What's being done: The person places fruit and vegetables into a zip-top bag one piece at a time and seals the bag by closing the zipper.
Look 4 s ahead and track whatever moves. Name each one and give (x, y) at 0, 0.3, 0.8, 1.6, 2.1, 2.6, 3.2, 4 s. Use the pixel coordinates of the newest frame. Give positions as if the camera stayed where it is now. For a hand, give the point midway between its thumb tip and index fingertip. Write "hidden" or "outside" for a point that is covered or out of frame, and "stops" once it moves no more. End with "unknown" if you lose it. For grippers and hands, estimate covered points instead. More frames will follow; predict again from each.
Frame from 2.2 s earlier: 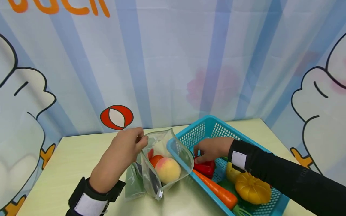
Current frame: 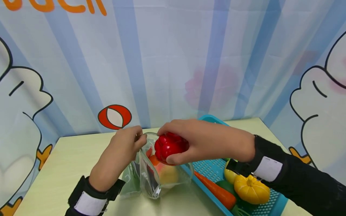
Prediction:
red bell pepper: (170, 148) (167, 156) (162, 158) (146, 154) stops
dark green lime: hidden hidden hidden hidden (186, 157) (185, 153) (187, 147) (190, 137)
right hand: (164, 145) (161, 154) (160, 156) (165, 150) (179, 134) (182, 151) (183, 160) (184, 137)

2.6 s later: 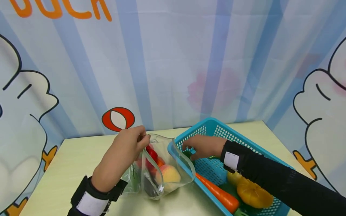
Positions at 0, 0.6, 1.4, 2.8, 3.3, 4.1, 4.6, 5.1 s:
clear zip-top bag: (160, 167) (160, 167) (160, 167) (154, 170) (157, 169) (154, 164) (146, 156) (149, 160)
dark green lime: (188, 155) (189, 149) (192, 139) (164, 164) (159, 158) stops
left hand: (147, 139) (147, 139) (148, 140) (148, 140) (145, 140) (137, 136) (125, 126) (136, 130)
right hand: (185, 153) (186, 162) (187, 139) (164, 159) (177, 151) (184, 156) (177, 145) (182, 146)

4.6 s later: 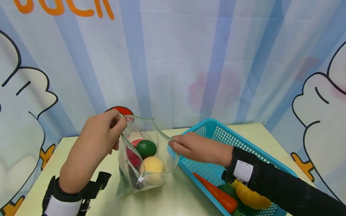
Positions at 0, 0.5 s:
left hand: (125, 125) (137, 130)

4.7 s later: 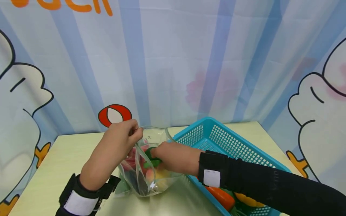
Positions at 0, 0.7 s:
right hand: (159, 164) (203, 140)

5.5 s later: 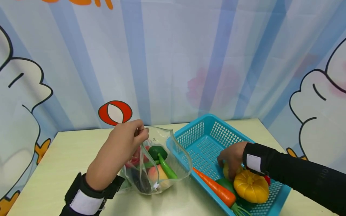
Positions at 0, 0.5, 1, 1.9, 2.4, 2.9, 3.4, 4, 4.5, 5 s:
clear zip-top bag: (156, 162) (156, 162) (156, 162) (154, 163) (148, 164) (148, 164) (155, 164) stops
yellow potato: (230, 171) (229, 171) (222, 158) (182, 149) (164, 161) (164, 164) (172, 169) stops
small yellow-orange pumpkin: (251, 187) (251, 187) (251, 187) (251, 187) (251, 187) (251, 187) (251, 187) (251, 187) (257, 192) (256, 193)
right hand: (221, 169) (221, 169) (213, 156) (175, 149) (160, 164) (161, 167) (170, 155) (206, 156) (229, 179) (235, 185)

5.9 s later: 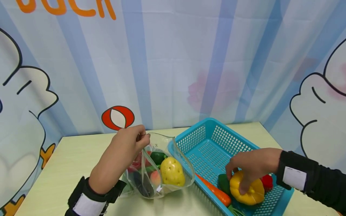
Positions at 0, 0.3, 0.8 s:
small yellow-orange pumpkin: (247, 188) (239, 179) (210, 156)
right hand: (230, 181) (224, 173) (199, 151)

